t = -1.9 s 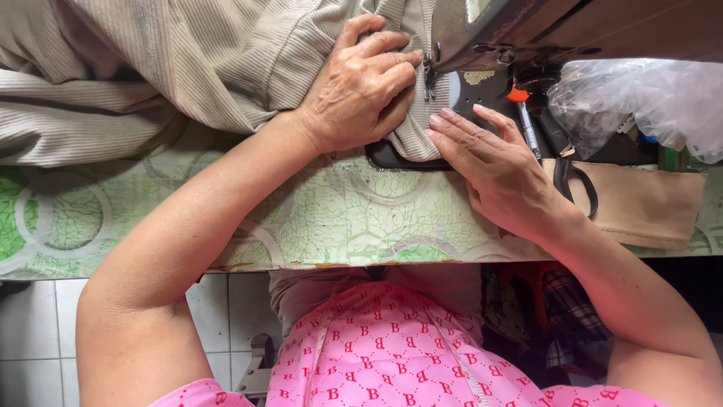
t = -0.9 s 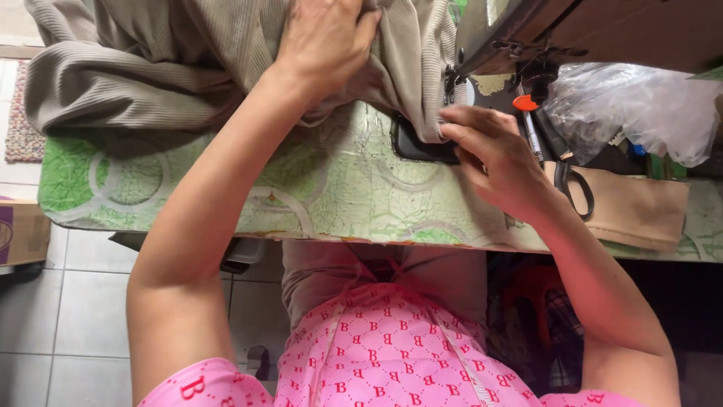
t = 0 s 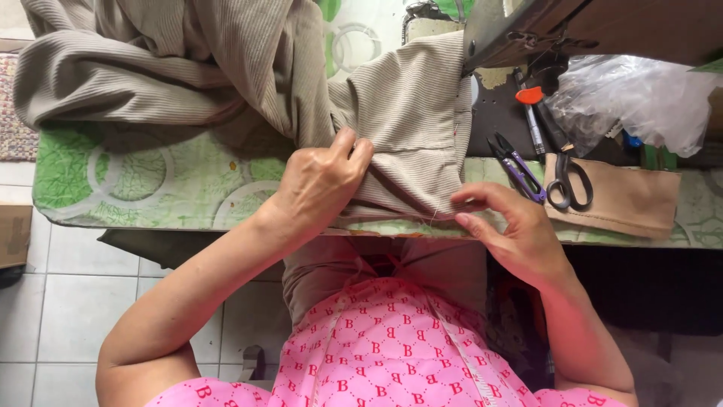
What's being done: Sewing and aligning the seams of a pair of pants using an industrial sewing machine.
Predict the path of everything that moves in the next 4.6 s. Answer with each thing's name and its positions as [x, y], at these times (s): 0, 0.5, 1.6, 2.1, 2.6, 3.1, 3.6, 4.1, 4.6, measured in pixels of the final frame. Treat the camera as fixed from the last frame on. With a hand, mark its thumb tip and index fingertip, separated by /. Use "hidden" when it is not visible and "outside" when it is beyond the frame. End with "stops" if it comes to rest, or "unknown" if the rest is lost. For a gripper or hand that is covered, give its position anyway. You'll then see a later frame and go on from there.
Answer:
beige corduroy pants: [294, 90] [296, 95] [321, 110] [290, 95] [298, 104] [286, 83] [305, 110] [300, 97] [304, 106]
left hand: [351, 156]/[359, 149] [345, 164]/[345, 166] [445, 224]/[440, 227] [372, 118]/[371, 121] [428, 152]/[418, 145] [373, 142]/[396, 136] [426, 211]/[435, 204] [377, 157]/[386, 150] [392, 201]/[396, 194]
right hand: [458, 219]/[454, 197] [450, 225]/[453, 199] [490, 163]/[467, 150] [457, 159]/[449, 152] [453, 207]/[460, 191] [476, 199]/[476, 190] [476, 164]/[469, 165] [449, 185]/[431, 175] [448, 158]/[442, 157]

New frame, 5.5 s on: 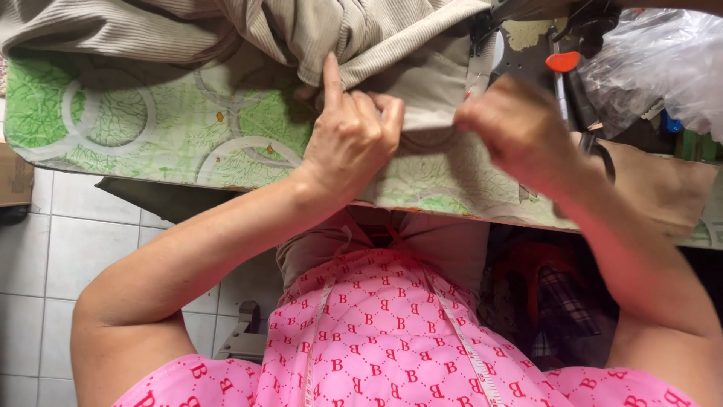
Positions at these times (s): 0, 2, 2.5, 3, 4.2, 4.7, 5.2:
beige corduroy pants: [299, 34] [311, 37] [305, 33] [305, 40] [290, 27] [303, 40] [345, 127]
pink and white measuring tape: [472, 356] [472, 356] [472, 356] [472, 356] [472, 356] [472, 356] [470, 385]
left hand: [366, 106]/[375, 106] [450, 183]/[449, 177] [446, 179]/[449, 168] [438, 184]/[444, 170] [401, 132]/[397, 144] [395, 147]/[403, 138] [427, 201]/[422, 149]

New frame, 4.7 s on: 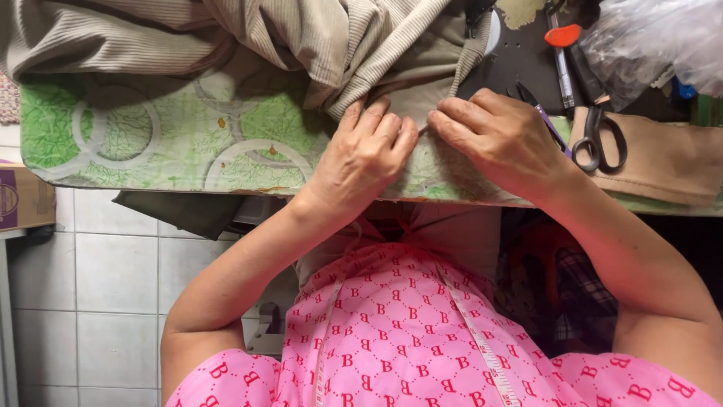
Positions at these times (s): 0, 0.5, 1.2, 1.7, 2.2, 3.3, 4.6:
beige corduroy pants: [299, 34] [348, 119] [352, 128] [355, 122] [326, 60] [315, 36] [315, 50]
pink and white measuring tape: [482, 345] [489, 361] [527, 390] [531, 383] [508, 301] [484, 271] [463, 260]
left hand: [400, 135]/[407, 125] [436, 187]/[427, 135] [445, 197]/[428, 133] [446, 194]/[429, 132] [453, 196]/[431, 135] [443, 187]/[423, 142] [442, 186]/[423, 131]
right hand: [447, 120]/[435, 120] [432, 244]/[435, 237] [509, 294]/[511, 294] [469, 252]/[472, 244] [471, 245]/[463, 238] [454, 143]/[442, 136] [452, 163]/[435, 150]

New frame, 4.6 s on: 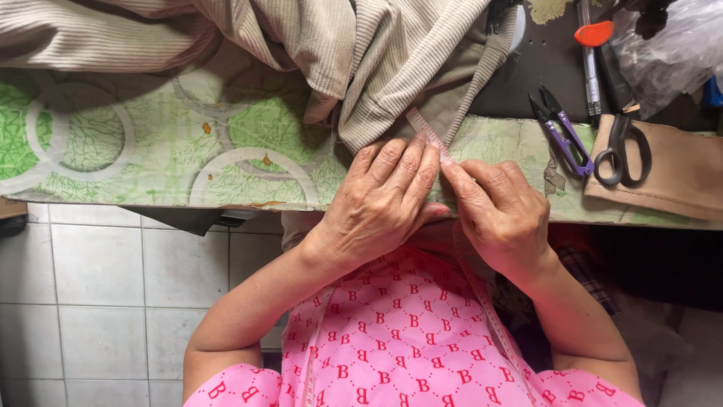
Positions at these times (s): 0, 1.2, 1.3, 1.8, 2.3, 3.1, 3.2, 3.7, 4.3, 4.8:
beige corduroy pants: [311, 45] [294, 21] [296, 29] [297, 32] [294, 32] [294, 27] stops
orange tailor's chalk: [594, 34] [517, 74] [512, 77] hidden hidden [595, 34] stops
pink and white measuring tape: [480, 294] [470, 276] [472, 278] [473, 279] [474, 280] [490, 336] stops
left hand: [457, 207]/[436, 143] [459, 195]/[433, 154] [459, 194]/[433, 153] [456, 197]/[425, 163] [451, 195]/[429, 163] [418, 146]/[412, 132] [423, 141]/[408, 145] [393, 134]/[399, 121] [392, 137]/[395, 151] [393, 134]/[396, 140]
right hand: [466, 178]/[447, 162] [594, 34]/[580, 29] [520, 81]/[508, 65] [436, 82]/[405, 93] [442, 83]/[427, 86] [432, 135]/[431, 116] [439, 141]/[445, 117] [427, 105]/[435, 99] [426, 97]/[422, 101] [430, 120]/[422, 115]

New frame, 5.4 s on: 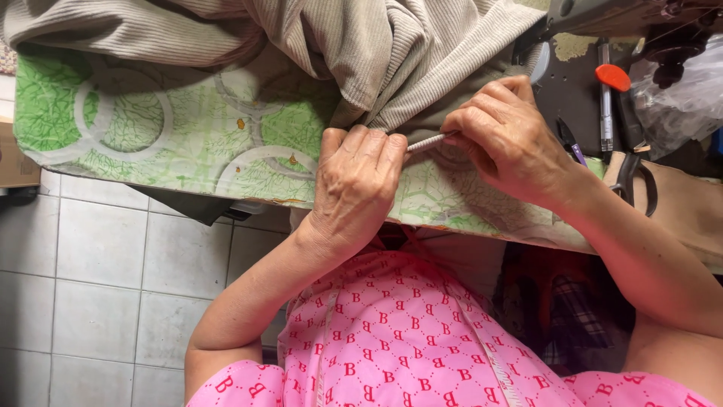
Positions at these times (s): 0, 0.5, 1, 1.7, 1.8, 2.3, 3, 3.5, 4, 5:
beige corduroy pants: [339, 47] [345, 44] [365, 49] [361, 53] [347, 13] [322, 26] [353, 66] [353, 64] [361, 65] [354, 57]
left hand: [403, 139]/[397, 153] [402, 139]/[407, 148] [448, 191]/[443, 179] [469, 214]/[437, 156] [455, 170]/[448, 128] [459, 155]/[452, 114] [481, 164]/[501, 140] [474, 168]/[490, 157] [499, 202]/[500, 176] [499, 203]/[497, 164]
right hand: [444, 130]/[449, 131] [452, 119]/[446, 124] [466, 182]/[450, 155] [475, 218]/[478, 209] [477, 216]/[481, 205] [481, 224]/[480, 217] [477, 233]/[474, 231] [476, 233]/[471, 231] [484, 245]/[478, 239] [506, 135]/[518, 103]

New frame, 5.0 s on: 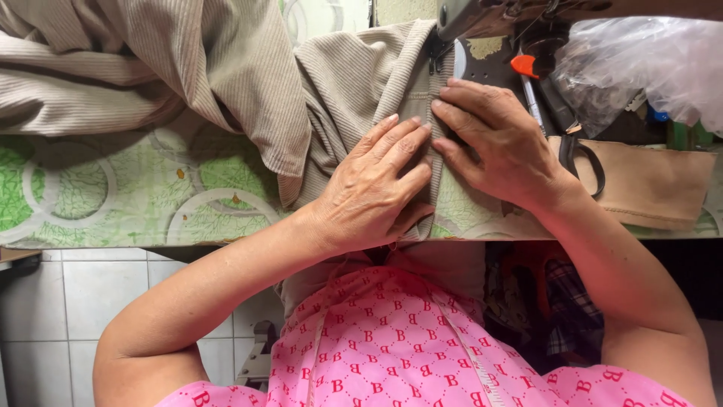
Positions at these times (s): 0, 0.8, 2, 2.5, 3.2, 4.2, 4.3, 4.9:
beige corduroy pants: [265, 90] [265, 80] [271, 74] [271, 71] [291, 110] [260, 67] [265, 72] [260, 62]
left hand: [436, 203]/[426, 167] [437, 190]/[430, 157] [449, 148]/[432, 117] [411, 137]/[417, 136] [393, 140]/[386, 88] [454, 219]/[422, 192] [456, 201]/[419, 181] [432, 207]/[434, 149]
right hand: [433, 137]/[435, 105] [435, 132]/[437, 96] [445, 108]/[437, 83] [467, 153]/[433, 140] [450, 176]/[436, 158] [449, 204]/[438, 195] [444, 209]/[437, 201] [438, 213]/[430, 204]

